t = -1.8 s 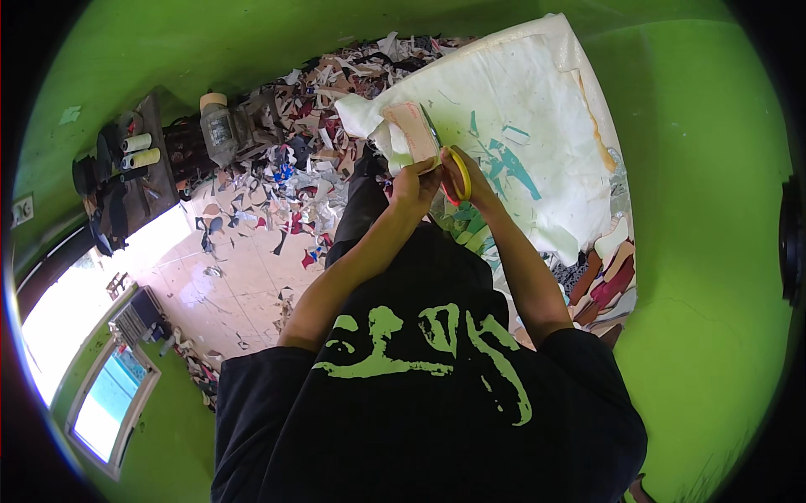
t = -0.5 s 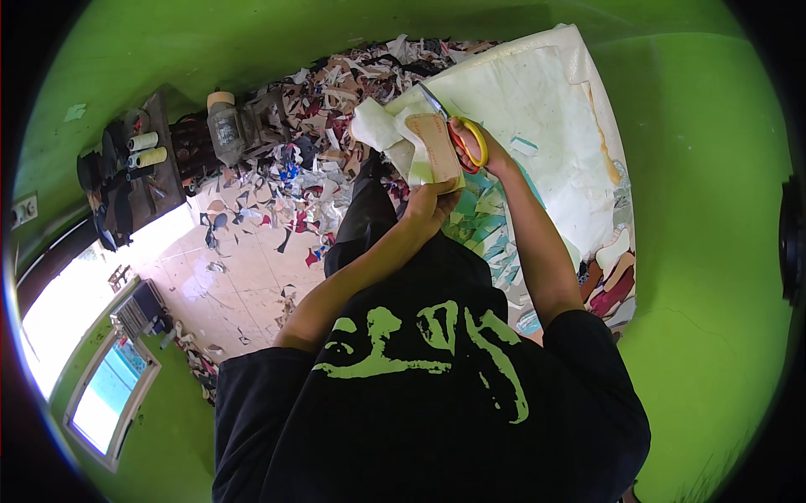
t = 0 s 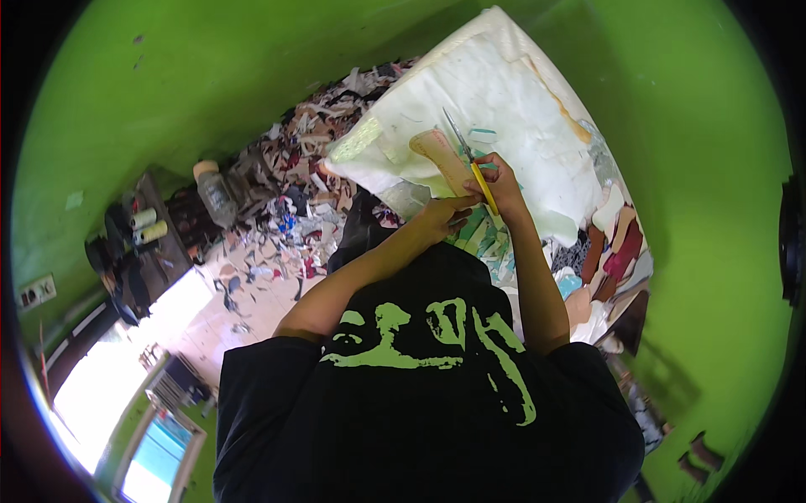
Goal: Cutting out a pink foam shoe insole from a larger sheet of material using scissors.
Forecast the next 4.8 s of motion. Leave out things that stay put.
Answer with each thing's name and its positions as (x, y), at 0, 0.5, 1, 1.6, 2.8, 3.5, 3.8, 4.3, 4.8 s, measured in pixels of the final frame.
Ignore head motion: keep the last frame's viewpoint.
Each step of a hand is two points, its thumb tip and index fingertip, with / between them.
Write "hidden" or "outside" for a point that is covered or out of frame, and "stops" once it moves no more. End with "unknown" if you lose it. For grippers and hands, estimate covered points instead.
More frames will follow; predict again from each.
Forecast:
yellow and red handled scissors: (474, 166) (608, 232) (602, 279) (608, 241) (632, 218) (608, 240) (615, 234) (619, 256) (619, 256)
pink insole template: (445, 160) (523, 185) (523, 185) (523, 185) (523, 185) (523, 185) (523, 185) (507, 173) (535, 210)
white sheet piece with teal underside: (416, 189) (484, 183) (478, 174) (468, 164) (472, 158) (468, 170) (466, 175) (458, 167) (465, 164)
left hand: (472, 197)/(469, 192) (463, 166)/(459, 172) (450, 155)/(455, 135) (453, 155)/(447, 150) (453, 156)/(449, 156) (447, 153)/(448, 131) (459, 159)/(449, 150) (448, 144)/(454, 147) (494, 137)/(472, 154)
right hand: (464, 184)/(473, 165) (529, 206)/(545, 203) (472, 229)/(474, 228) (466, 198)/(459, 207) (468, 180)/(461, 197) (501, 222)/(520, 224) (496, 215)/(515, 211) (473, 194)/(490, 191) (493, 222)/(494, 225)

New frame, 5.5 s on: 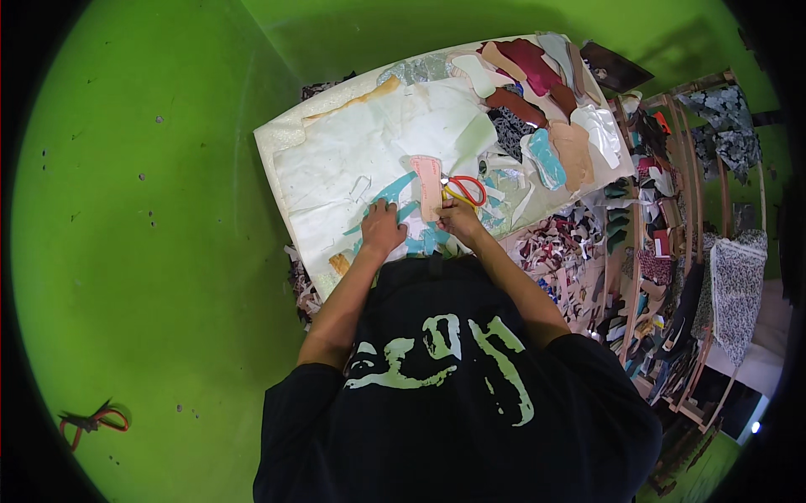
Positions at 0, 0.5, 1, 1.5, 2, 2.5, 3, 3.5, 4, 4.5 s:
pink insole template: (429, 187) (385, 181) (389, 182) (392, 177) (392, 185) (391, 190) (386, 190) (378, 184) (392, 184) (400, 199)
white sheet piece with teal underside: (393, 239) (374, 201) (388, 193) (385, 184) (386, 189) (385, 192) (381, 189) (379, 183) (395, 183) (400, 194)
left hand: (402, 224)/(390, 207) (367, 183)/(375, 174) (363, 185)/(383, 173) (387, 193)/(388, 167) (363, 189)/(377, 165) (356, 192)/(362, 153) (367, 178)/(352, 153) (349, 183)/(332, 160) (374, 214)/(375, 198) (404, 240)/(399, 214)
right hand: (436, 210)/(440, 207) (415, 201)/(412, 193) (420, 197)/(415, 185) (424, 193)/(419, 183) (430, 197)/(424, 188) (428, 202)/(427, 195) (419, 198)/(419, 173) (412, 191)/(408, 181) (408, 145)/(409, 138) (394, 157)/(394, 144)

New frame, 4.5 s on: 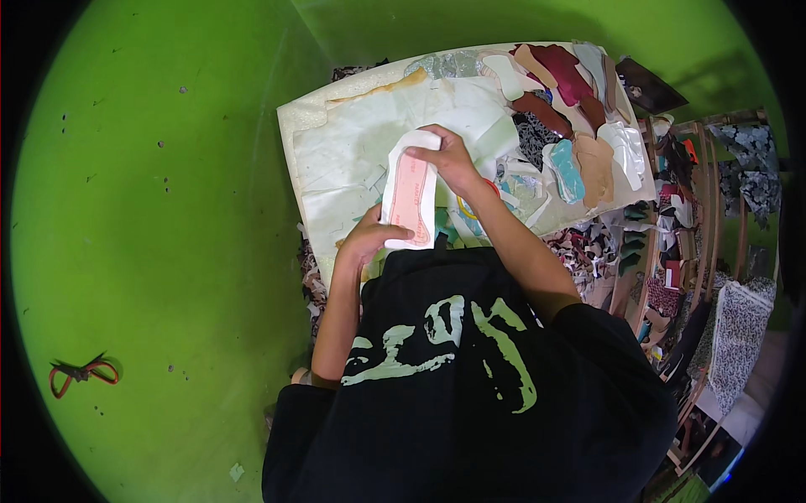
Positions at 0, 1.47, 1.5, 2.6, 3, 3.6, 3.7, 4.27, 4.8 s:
yellow and red handled scissors: (469, 204) (431, 217) (431, 217) (428, 215) (431, 218) (446, 241) (447, 241) (452, 247) (455, 252)
pink insole template: (411, 192) (326, 158) (328, 157) (324, 169) (327, 169) (337, 167) (343, 167) (348, 169) (357, 167)
white sheet piece with teal underside: (412, 187) (349, 150) (349, 150) (348, 155) (352, 156) (364, 160) (372, 161) (377, 167) (384, 165)
left hand: (410, 233)/(409, 206) (364, 172)/(347, 152) (366, 172)/(348, 152) (373, 179)/(355, 160) (372, 179)/(357, 161) (380, 200)/(367, 170) (384, 200)/(371, 170) (386, 209)/(374, 174) (382, 211)/(374, 176)
right hand: (411, 150)/(413, 136) (434, 251)/(422, 216) (431, 247)/(421, 217) (414, 243)/(423, 208) (416, 248)/(426, 221) (439, 273)/(439, 241) (439, 273)/(438, 245) (447, 280)/(445, 248) (444, 292)/(456, 254)

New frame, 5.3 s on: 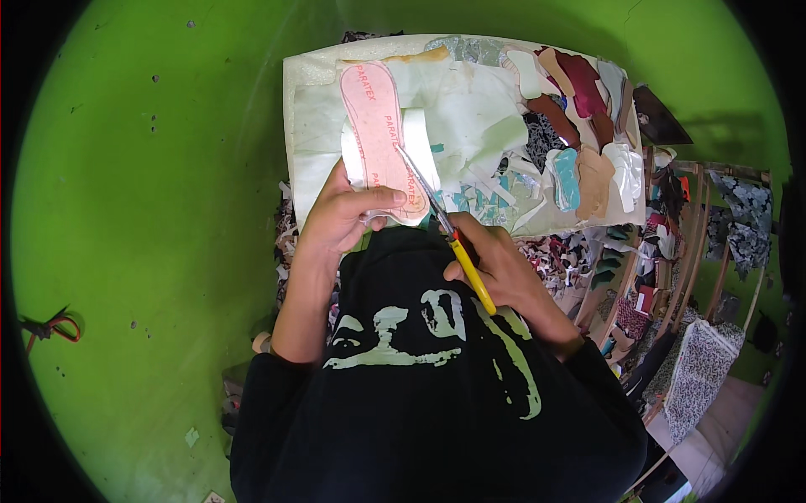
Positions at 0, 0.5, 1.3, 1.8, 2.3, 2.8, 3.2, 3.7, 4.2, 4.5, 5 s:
yellow and red handled scissors: (451, 235) (450, 231) (454, 242) (462, 233) (459, 233) (470, 237) (467, 216) (467, 215) (470, 208) (476, 207) (486, 208)
pink insole template: (380, 142) (392, 152) (390, 169) (404, 165) (406, 167) (417, 181) (421, 186) (424, 191) (427, 196) (431, 206) (427, 215)
white sheet piece with teal underside: (411, 143) (421, 155) (409, 147) (417, 137) (418, 134) (416, 122) (417, 115) (418, 113) (420, 116) (426, 121) (423, 126)
left hand: (400, 195)/(395, 159) (411, 207)/(405, 166) (399, 170)/(390, 120) (413, 166)/(391, 121) (418, 169)/(392, 125) (426, 180)/(401, 125) (435, 188)/(413, 132) (437, 197)/(421, 136) (442, 202)/(429, 144) (444, 209)/(436, 152) (432, 219)/(441, 158)
right hand: (439, 276)/(451, 232) (433, 263)/(449, 224) (446, 272)/(454, 245) (454, 252)/(446, 238) (440, 250)/(438, 210) (438, 243)/(444, 203) (447, 239)/(450, 202) (451, 234)/(455, 204) (463, 231)/(453, 211) (466, 231)/(463, 207) (475, 233)/(480, 206)

